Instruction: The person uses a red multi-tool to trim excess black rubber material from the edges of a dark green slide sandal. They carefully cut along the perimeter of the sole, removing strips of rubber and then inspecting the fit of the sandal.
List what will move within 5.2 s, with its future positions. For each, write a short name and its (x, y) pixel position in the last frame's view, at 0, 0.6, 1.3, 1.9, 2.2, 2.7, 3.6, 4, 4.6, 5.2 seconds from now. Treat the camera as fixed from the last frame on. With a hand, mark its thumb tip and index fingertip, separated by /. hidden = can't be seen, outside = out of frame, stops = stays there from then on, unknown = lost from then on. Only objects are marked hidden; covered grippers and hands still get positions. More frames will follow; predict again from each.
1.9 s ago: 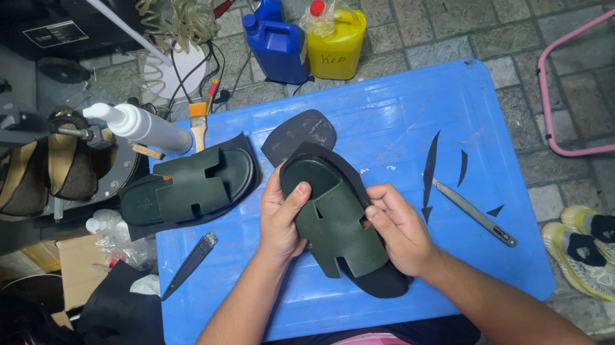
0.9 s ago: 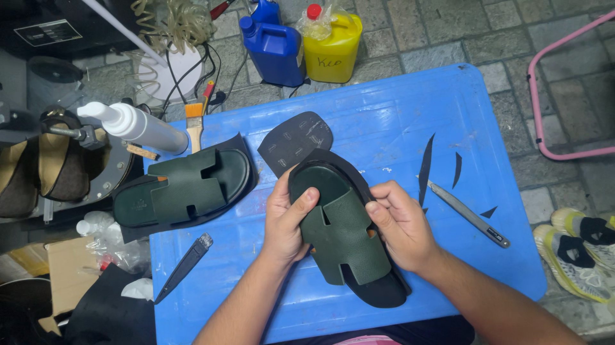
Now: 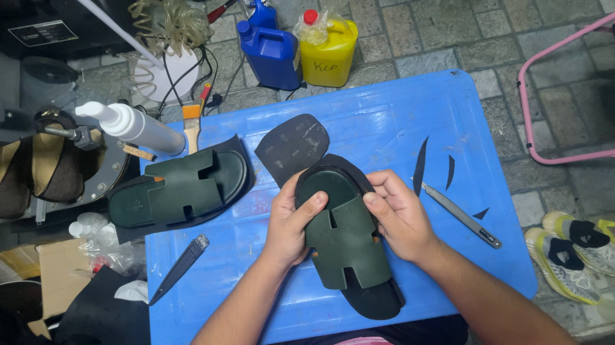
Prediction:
dark green slide sandal: (348, 238) (343, 246) (341, 253) (337, 262) (337, 264) (334, 273) (328, 277) (327, 279) (278, 201) (294, 157)
red-handled snips: hidden hidden hidden hidden hidden (380, 204) (373, 209) (373, 209) (361, 200) (373, 213)
curved black rubber strip: hidden hidden hidden hidden hidden hidden hidden hidden (342, 219) (332, 231)
left hand: (322, 195)/(324, 171) (331, 201)/(334, 178) (336, 205)/(340, 183) (341, 213)/(345, 192) (342, 217)/(348, 193) (348, 232)/(356, 210) (347, 239)/(358, 219) (347, 240)/(355, 223) (222, 153)/(229, 136) (225, 121)/(227, 107)
right hand: (371, 196)/(359, 188) (376, 195)/(362, 191) (377, 196)/(361, 193) (378, 200)/(367, 196) (383, 200)/(374, 205) (380, 211)/(369, 214) (376, 217)/(361, 216) (376, 212)/(363, 221) (369, 209)/(358, 194) (369, 191)/(343, 180)

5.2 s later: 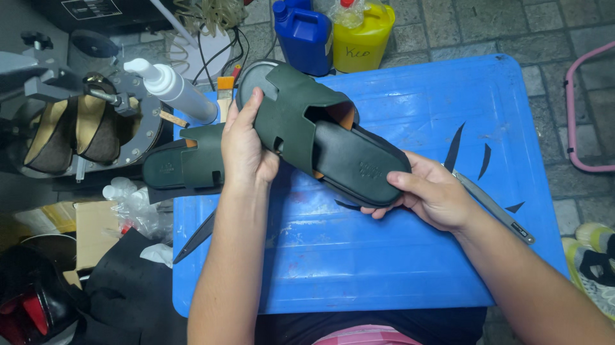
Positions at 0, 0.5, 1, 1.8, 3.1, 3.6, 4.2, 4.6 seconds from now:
dark green slide sandal: (320, 134) (349, 148) (358, 142) (398, 141) (394, 150) (409, 159) (416, 154) (412, 153)
red-handled snips: (399, 193) (413, 204) stops
left hand: (255, 93)/(257, 80) (255, 117)/(281, 115) (254, 119)/(274, 98) (298, 140)/(307, 107) (315, 166)/(307, 120) (334, 183)/(316, 133) (347, 185)/(329, 140) (341, 179)/(325, 139)
right hand: (395, 173)/(367, 162) (444, 147)/(400, 146) (451, 148)/(416, 125) (477, 127)/(460, 118) (480, 131)/(469, 117) (495, 131)/(487, 126) (497, 124)/(490, 119) (491, 131)/(490, 121)

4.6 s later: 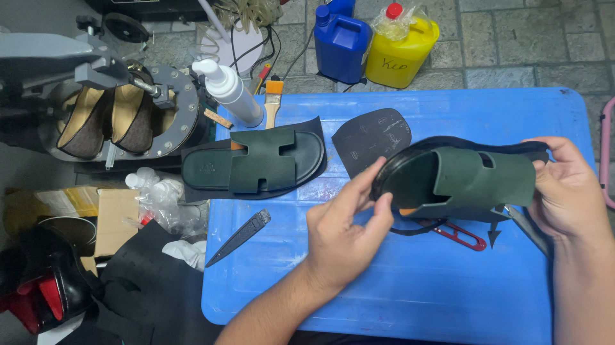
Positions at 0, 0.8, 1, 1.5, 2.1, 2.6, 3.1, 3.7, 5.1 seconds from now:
dark green slide sandal: (459, 180) (383, 170) (388, 176) (399, 174) (525, 131) (497, 140) stops
dark green slide sandal with black rubber sheet: (253, 162) (253, 162) (253, 162) (253, 162) (253, 162) (253, 162) (219, 164) (298, 167) (371, 164)
left hand: (389, 199)/(378, 158) (282, 153)/(286, 137) (279, 152)/(289, 141) (295, 151)/(300, 138) (430, 100)/(424, 88) (220, 172)/(214, 159) (185, 163)/(182, 151) (280, 221)/(265, 201) (349, 258)/(313, 202)
right hand: (533, 165)/(533, 154) (485, 182)/(455, 166) (483, 190)/(467, 189) (483, 187)/(472, 181) (595, 151)/(601, 139) (563, 146)/(593, 129) (296, 159)/(298, 129) (422, 136)/(372, 120) (412, 189)/(391, 154)

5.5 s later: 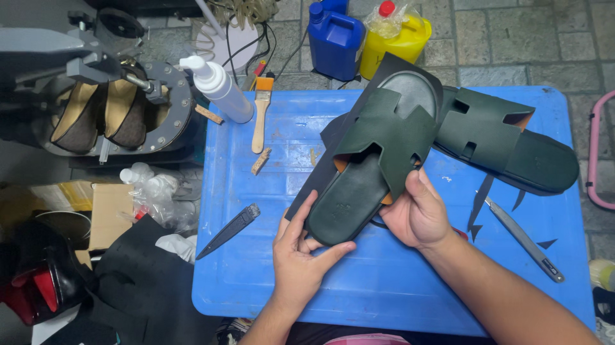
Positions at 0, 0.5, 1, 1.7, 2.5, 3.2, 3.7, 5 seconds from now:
dark green slide sandal with black rubber sheet: (373, 153) (378, 149) (362, 185) (342, 182) (359, 179) (362, 128) (368, 130) (311, 129)
red-handled snips: (460, 235) (460, 235) (460, 235) (460, 235) (460, 235) (460, 235) hidden (438, 228)
left hand: (351, 244)/(315, 191) (356, 241)/(320, 189) (315, 267)/(291, 207) (290, 260)/(268, 196) (338, 216)/(362, 190) (383, 166)/(359, 134) (399, 174)/(368, 138) (359, 175)/(333, 149)
right hand: (418, 172)/(390, 145) (436, 159)/(395, 139) (468, 148)/(435, 123) (444, 147)/(400, 147) (443, 190)/(428, 170) (440, 190)/(424, 171) (423, 225)/(421, 190) (433, 222)/(412, 213)

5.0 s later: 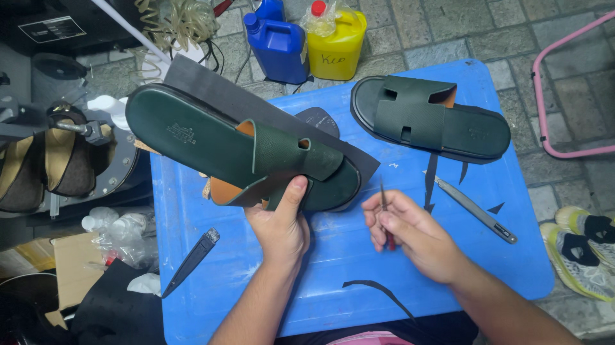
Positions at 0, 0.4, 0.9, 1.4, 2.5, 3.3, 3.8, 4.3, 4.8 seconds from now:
dark green slide sandal with black rubber sheet: (248, 146) (250, 146) (251, 148) (261, 140) (261, 137) (273, 135) (286, 139) (289, 143) (286, 139)
red-handled snips: (386, 218) (376, 210) (369, 186) hidden hidden hidden hidden hidden hidden
left hand: (301, 183)/(272, 162) (302, 183)/(276, 163) (303, 184)/(282, 166) (307, 185)/(286, 162) (316, 194)/(299, 170) (322, 197)/(306, 172) (325, 198)/(314, 170) (315, 193)/(305, 166) (322, 197)/(311, 169)
right hand: (385, 212)/(367, 206) (369, 199)/(357, 185) (378, 190)/(365, 197) (378, 194)/(368, 205) (382, 197)/(367, 198) (384, 198)/(368, 179) stops

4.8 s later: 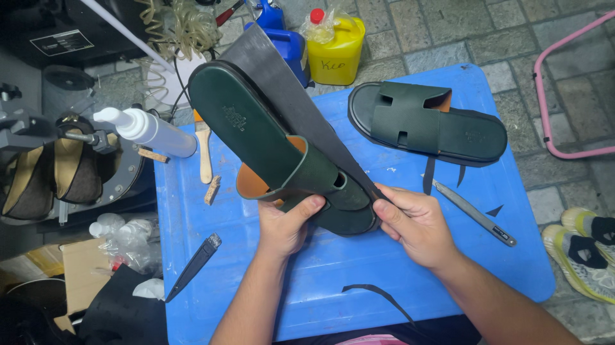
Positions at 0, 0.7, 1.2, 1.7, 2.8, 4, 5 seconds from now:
dark green slide sandal with black rubber sheet: (284, 144) (295, 144) (299, 152) (293, 146) (311, 155) (314, 160) (308, 159)
left hand: (320, 200)/(309, 173) (329, 212)/(321, 186) (326, 213)/(319, 184) (324, 208)/(316, 178) (331, 225)/(327, 194) (330, 228)/(328, 199) (326, 229)/(320, 191)
right hand: (379, 204)/(363, 181) (378, 210)/(367, 183) (381, 215)/(365, 190) (379, 207)/(363, 188) (376, 213)/(362, 193) (376, 215)/(362, 193) (368, 222)/(355, 203)

